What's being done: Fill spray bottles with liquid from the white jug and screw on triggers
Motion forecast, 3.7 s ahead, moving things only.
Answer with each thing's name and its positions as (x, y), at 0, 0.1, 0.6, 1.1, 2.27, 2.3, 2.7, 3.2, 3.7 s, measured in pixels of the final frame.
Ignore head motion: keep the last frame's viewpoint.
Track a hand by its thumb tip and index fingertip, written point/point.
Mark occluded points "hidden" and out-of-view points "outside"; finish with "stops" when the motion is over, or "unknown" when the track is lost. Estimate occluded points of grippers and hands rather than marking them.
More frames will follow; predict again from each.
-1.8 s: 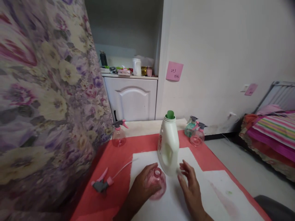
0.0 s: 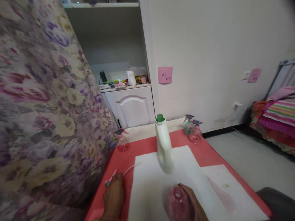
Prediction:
grey and pink spray trigger with tube: (111, 179) (114, 180) (136, 195) (138, 199) (137, 196) (137, 194) (134, 190) (141, 191) (149, 196)
left hand: (117, 181)/(121, 175) (120, 184)/(123, 174) (145, 205)/(145, 190) outside/(155, 211) (146, 216)/(145, 201) (145, 213)/(144, 197) (141, 199)/(141, 191) (152, 204)/(142, 192) (156, 205)/(150, 193)
right hand: (179, 213)/(181, 186) (180, 217)/(181, 185) (182, 218)/(185, 186) (188, 211)/(186, 191) (194, 210)/(190, 195) (194, 210)/(190, 195) (190, 208)/(186, 194) (195, 209)/(187, 194) (198, 209)/(189, 195)

